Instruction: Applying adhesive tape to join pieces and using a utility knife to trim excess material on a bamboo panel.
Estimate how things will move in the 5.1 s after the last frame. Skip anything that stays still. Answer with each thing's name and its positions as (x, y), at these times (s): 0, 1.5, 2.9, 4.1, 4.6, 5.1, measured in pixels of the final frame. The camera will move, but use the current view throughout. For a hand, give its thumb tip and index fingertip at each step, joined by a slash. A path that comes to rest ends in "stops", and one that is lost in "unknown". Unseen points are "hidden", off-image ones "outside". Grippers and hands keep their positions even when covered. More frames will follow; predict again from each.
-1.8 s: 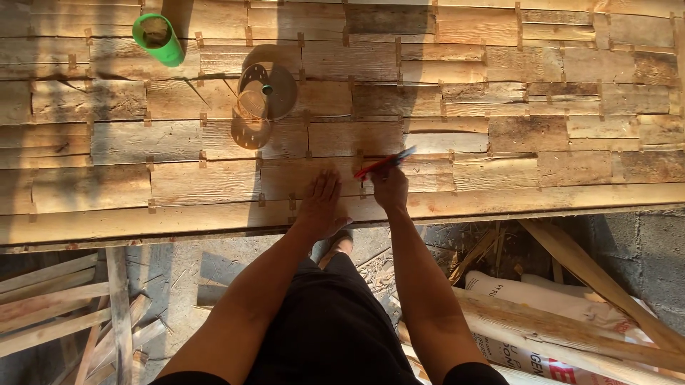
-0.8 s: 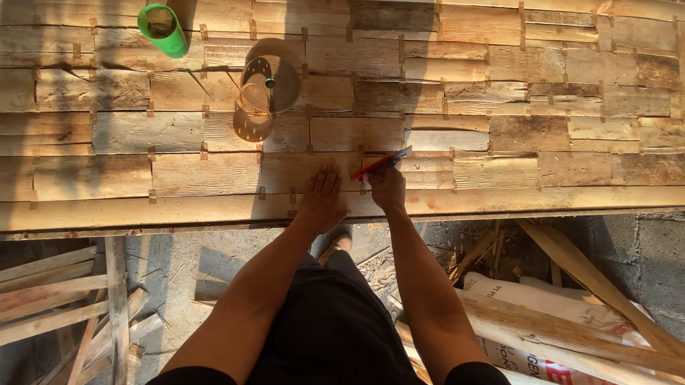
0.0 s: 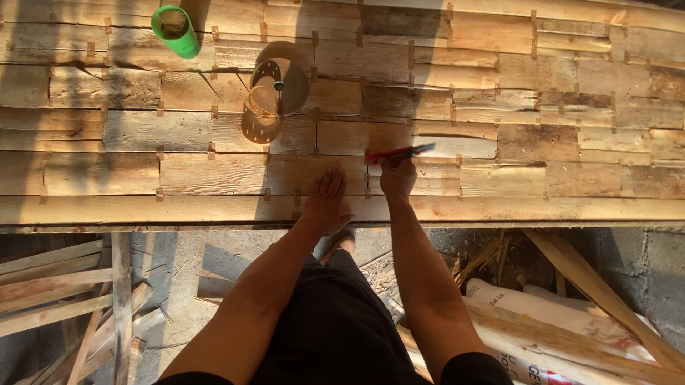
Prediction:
red utility knife: (399, 153) (397, 184) (453, 215) (427, 215) (426, 209) (426, 206)
green plastic cup: (175, 32) (175, 32) (175, 32) (175, 32) (175, 32) (195, 28)
brown tape roll: (278, 86) (278, 86) (278, 86) (323, 91) (326, 99) (326, 99)
left hand: (353, 219)/(344, 176) (357, 236)/(343, 190) (306, 166)/(294, 146) (331, 119)/(333, 72) (227, 34)/(169, 2) (219, 36)/outside
right hand: (378, 160)/(386, 156) (378, 194)/(384, 191) (434, 214)/(437, 213) (409, 214)/(414, 215) (406, 207)/(412, 214) (406, 204)/(412, 208)

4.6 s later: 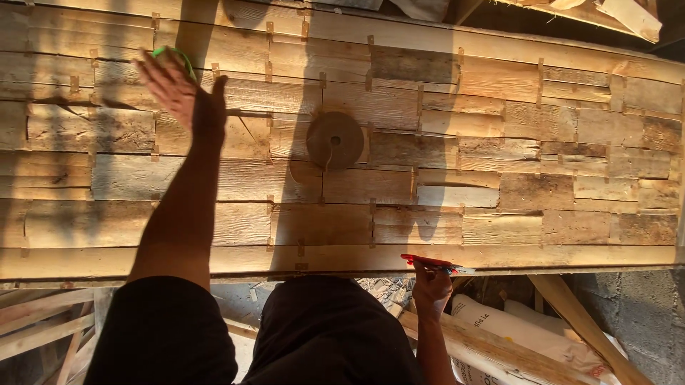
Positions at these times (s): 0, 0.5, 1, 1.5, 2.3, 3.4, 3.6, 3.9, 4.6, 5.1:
red utility knife: (436, 264) (436, 262) (454, 262) (510, 254) (494, 213) (493, 220) (492, 220) (491, 208) (494, 219) (495, 248)
green plastic cup: (177, 63) (193, 72) (369, 97) (370, 96) (361, 99) stops
left hand: (228, 77)/(164, 49) (219, 79)/(152, 41) (381, 114)/(367, 59) (394, 117)/(382, 70) (442, 251)/(445, 222) (449, 252)/(449, 220) (445, 250)/(452, 221) (441, 250)/(449, 221) (440, 250)/(449, 222) (446, 255)/(446, 221)
right hand: (416, 262)/(421, 267) (416, 260)/(421, 262) (436, 262)/(438, 266) (485, 251)/(487, 256) (477, 218)/(481, 216) (477, 226)/(480, 224) (476, 226)/(480, 224) (478, 217)/(483, 213) (473, 228)/(478, 224) (473, 252)/(476, 250)

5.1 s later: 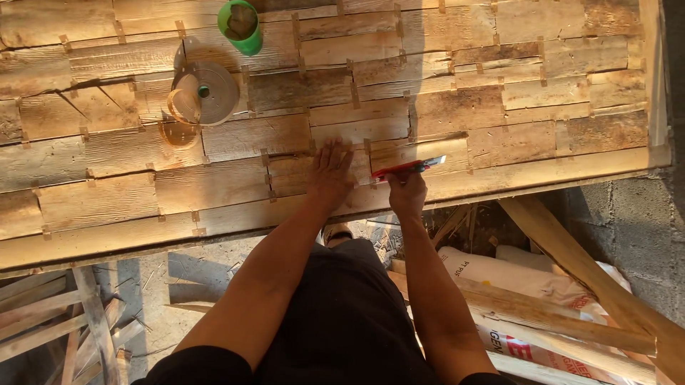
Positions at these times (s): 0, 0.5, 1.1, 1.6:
right hand: (384, 176)/(390, 174) (384, 177)/(391, 174) (386, 185)/(393, 183) (398, 171)/(400, 171)

